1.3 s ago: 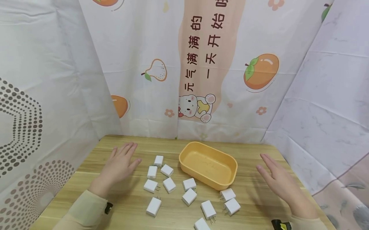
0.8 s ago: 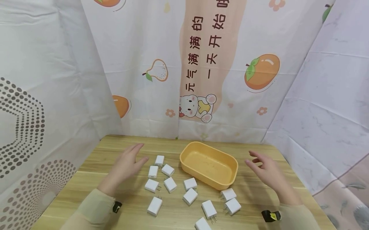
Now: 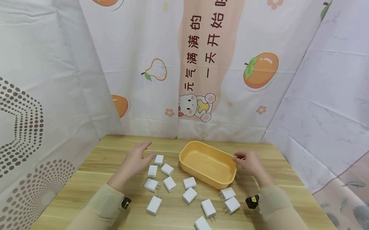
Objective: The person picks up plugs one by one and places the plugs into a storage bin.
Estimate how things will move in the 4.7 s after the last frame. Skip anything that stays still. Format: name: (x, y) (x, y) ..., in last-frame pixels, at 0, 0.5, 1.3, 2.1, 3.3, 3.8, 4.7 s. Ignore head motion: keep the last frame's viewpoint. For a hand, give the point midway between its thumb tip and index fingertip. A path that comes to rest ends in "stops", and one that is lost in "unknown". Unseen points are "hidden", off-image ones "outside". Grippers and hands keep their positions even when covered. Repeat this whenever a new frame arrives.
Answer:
white plug adapter: (152, 171) (152, 171) (152, 171) (152, 171) (152, 173) (152, 173) (152, 161)
left hand: (156, 148) (156, 148) (155, 153) (155, 169) (158, 172) (156, 172) (153, 164)

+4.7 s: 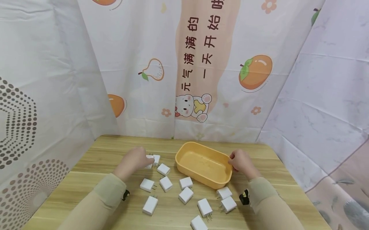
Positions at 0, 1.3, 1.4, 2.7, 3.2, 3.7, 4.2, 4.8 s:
white plug adapter: (149, 160) (161, 150) (165, 149) (189, 152) (190, 155) (190, 157) (191, 161) (189, 161)
left hand: (149, 163) (163, 155) (167, 153) (190, 156) stops

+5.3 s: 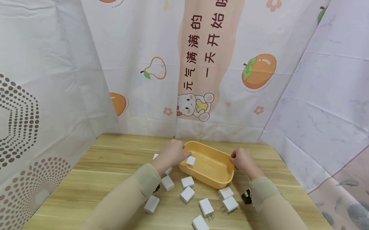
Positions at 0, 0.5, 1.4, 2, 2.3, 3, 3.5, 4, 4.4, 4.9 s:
left hand: (191, 153) (176, 150) (162, 148) (159, 151) (159, 154) (161, 160) stops

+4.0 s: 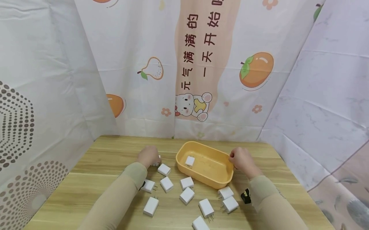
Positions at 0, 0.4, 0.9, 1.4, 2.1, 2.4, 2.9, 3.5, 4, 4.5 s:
white plug adapter: (159, 159) (159, 159) (158, 159) (158, 159) (156, 148) (156, 146) (159, 148) (159, 149) (162, 150) (171, 149)
left hand: (160, 163) (160, 163) (160, 163) (159, 162) (157, 154) (158, 150) (161, 152) (162, 153) (165, 153) (174, 152)

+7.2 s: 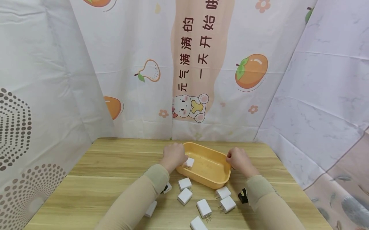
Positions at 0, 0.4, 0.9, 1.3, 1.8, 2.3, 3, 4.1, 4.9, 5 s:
left hand: (186, 158) (186, 159) (186, 158) (186, 158) (184, 156) (175, 158) (161, 160) (157, 169) (150, 186) (149, 187)
right hand: (233, 160) (233, 161) (233, 161) (233, 161) (232, 161) (232, 161) (235, 167) (236, 171) stops

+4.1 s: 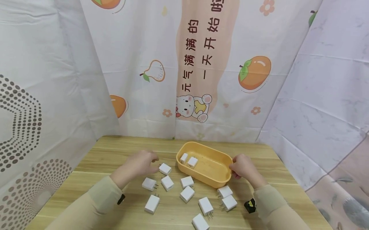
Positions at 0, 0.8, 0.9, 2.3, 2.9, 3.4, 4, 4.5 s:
white plug adapter: (149, 184) (149, 184) (149, 184) (152, 184) (152, 184) (154, 174) (157, 165) (159, 163)
left hand: (160, 167) (153, 183) (153, 184) (154, 187) (154, 186) (159, 176) (162, 167) (164, 164)

